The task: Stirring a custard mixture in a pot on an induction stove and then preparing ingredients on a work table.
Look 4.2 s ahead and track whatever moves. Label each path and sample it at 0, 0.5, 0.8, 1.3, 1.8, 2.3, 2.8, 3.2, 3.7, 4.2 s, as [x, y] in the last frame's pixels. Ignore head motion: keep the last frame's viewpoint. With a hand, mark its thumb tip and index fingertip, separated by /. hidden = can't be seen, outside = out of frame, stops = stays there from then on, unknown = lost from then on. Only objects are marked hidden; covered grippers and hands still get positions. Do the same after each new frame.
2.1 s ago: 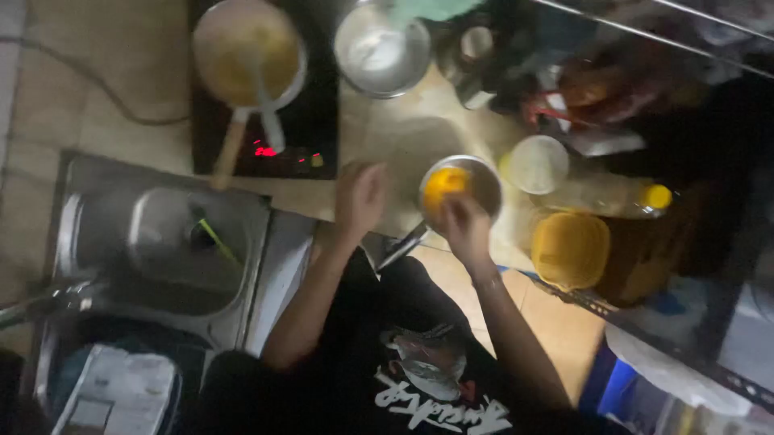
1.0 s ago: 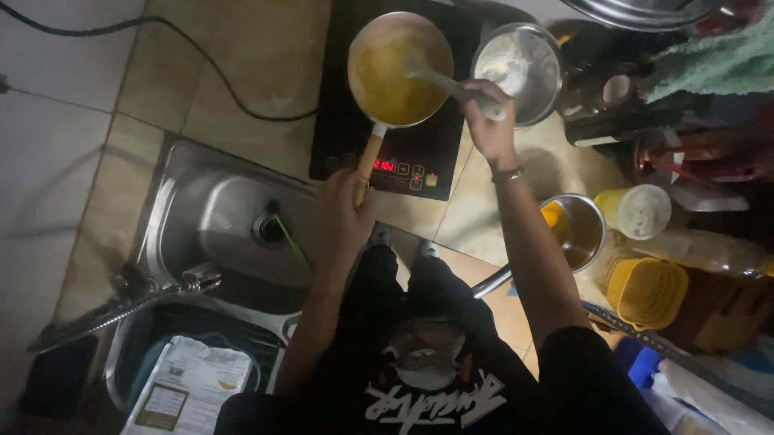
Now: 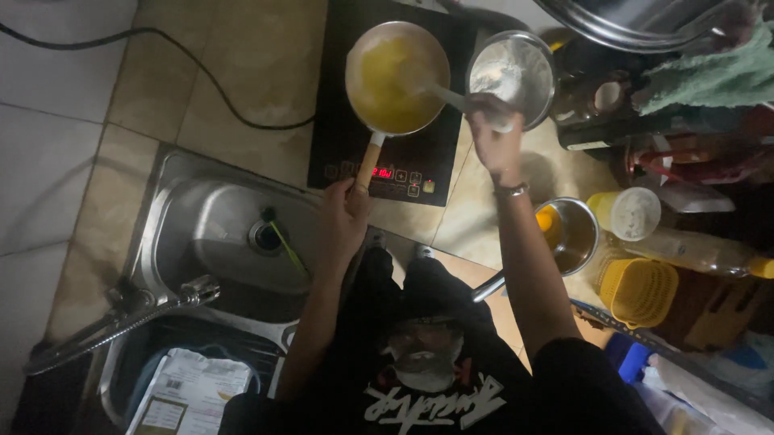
light grey silicone spatula: [453, 98] [465, 112] [459, 112] [453, 119] [447, 104] [451, 105] [461, 119] [454, 103] [459, 112] [450, 129]
left hand: [363, 192]/[350, 180] [358, 189]/[349, 180] [356, 192]/[346, 183] [357, 200]/[349, 193] [359, 202]/[353, 192] [357, 206]/[348, 193] [359, 206]/[348, 193] [352, 201]/[349, 195] [339, 197]/[339, 189] [330, 206]/[331, 217]
right hand: [474, 107]/[472, 102] [480, 110]/[472, 107] [475, 114]/[467, 108] [464, 127]/[457, 119] [465, 115]/[463, 103] [467, 117]/[464, 107] [476, 121]/[469, 113] [476, 115]/[474, 102] [473, 118]/[470, 114] [462, 133]/[455, 124]

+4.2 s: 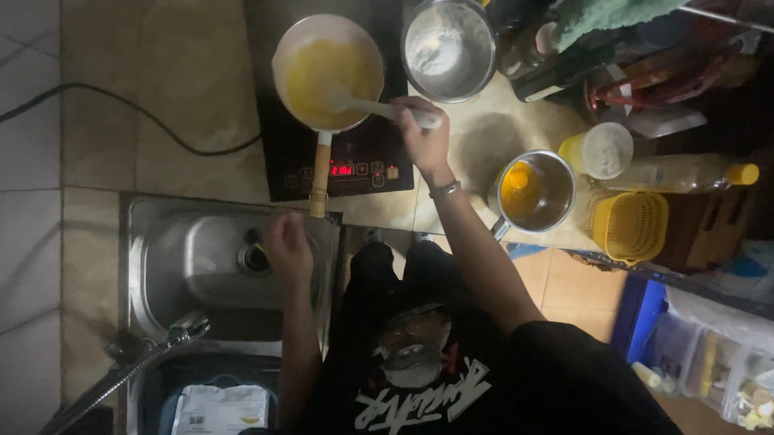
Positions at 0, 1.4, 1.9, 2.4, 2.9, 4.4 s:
light grey silicone spatula: [385, 110] [373, 90] [370, 94] [374, 93] [385, 94] [383, 91]
right hand: [397, 111]/[389, 103] [399, 96]/[392, 85] [395, 99]/[388, 92] [400, 98]/[392, 87] [405, 97]/[398, 88] [401, 91]/[391, 80]

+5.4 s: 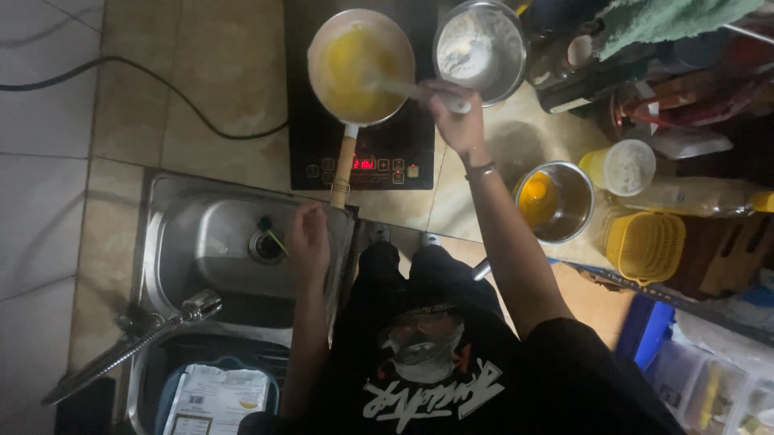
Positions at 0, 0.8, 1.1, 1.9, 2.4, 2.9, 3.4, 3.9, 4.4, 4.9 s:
light grey silicone spatula: [416, 93] [413, 97] [421, 101] [417, 78] [427, 67] [436, 78] [408, 99] [419, 119] [420, 120] [397, 125]
left hand: [317, 213]/[319, 207] [318, 212]/[318, 207] [322, 208]/[321, 203] [324, 208]/[323, 204] [319, 209]/[320, 205] [331, 204]/[330, 200] [354, 170]/[354, 168] [356, 165]/[360, 170] stops
right hand: [434, 96]/[428, 85] [430, 101]/[428, 89] [437, 99]/[431, 91] [435, 79]/[429, 71] [442, 65]/[435, 60] [449, 77]/[444, 72] [429, 116]/[424, 98] [435, 129]/[434, 115] [440, 139]/[435, 120] [414, 155]/[413, 131]

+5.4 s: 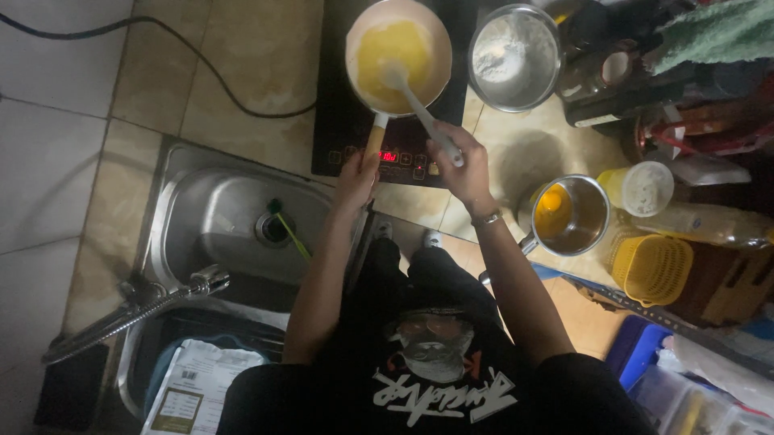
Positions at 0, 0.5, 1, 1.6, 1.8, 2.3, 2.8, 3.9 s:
pale saucepan with wooden handle: [398, 58] [397, 58] [400, 58] [415, 91] [442, 124] [533, 178] [521, 186] [528, 189]
light grey silicone spatula: [422, 114] [423, 116] [423, 116] [423, 116] [423, 116] [423, 116] [423, 116] [562, 226]
small steel saucepan with egg yolks: [570, 215] [570, 215] [570, 215] [582, 216] [581, 219] [600, 240] stops
left hand: [377, 155]/[379, 161] [376, 155]/[379, 163] [376, 156]/[380, 156] [383, 191]/[375, 200] [394, 224]/[387, 225] [456, 255]/[450, 249] [459, 254]/[450, 248] [473, 250]/[459, 249]
right hand: [431, 147]/[437, 126] [436, 173]/[469, 157] [434, 171]/[450, 180] [520, 252]/[544, 258] [527, 257]/[527, 271] [559, 284]/[552, 294] [541, 275]/[555, 259] [536, 243]/[538, 231]

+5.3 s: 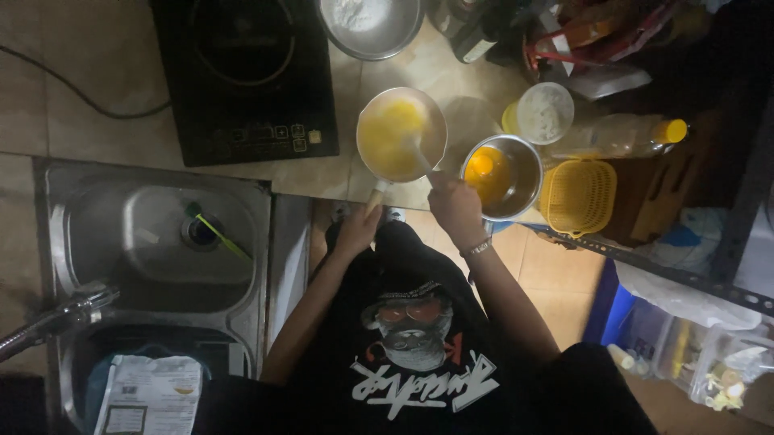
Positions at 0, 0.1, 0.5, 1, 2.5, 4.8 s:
light grey silicone spatula: [426, 167] [418, 177] [422, 182] [428, 179] [420, 180] hidden

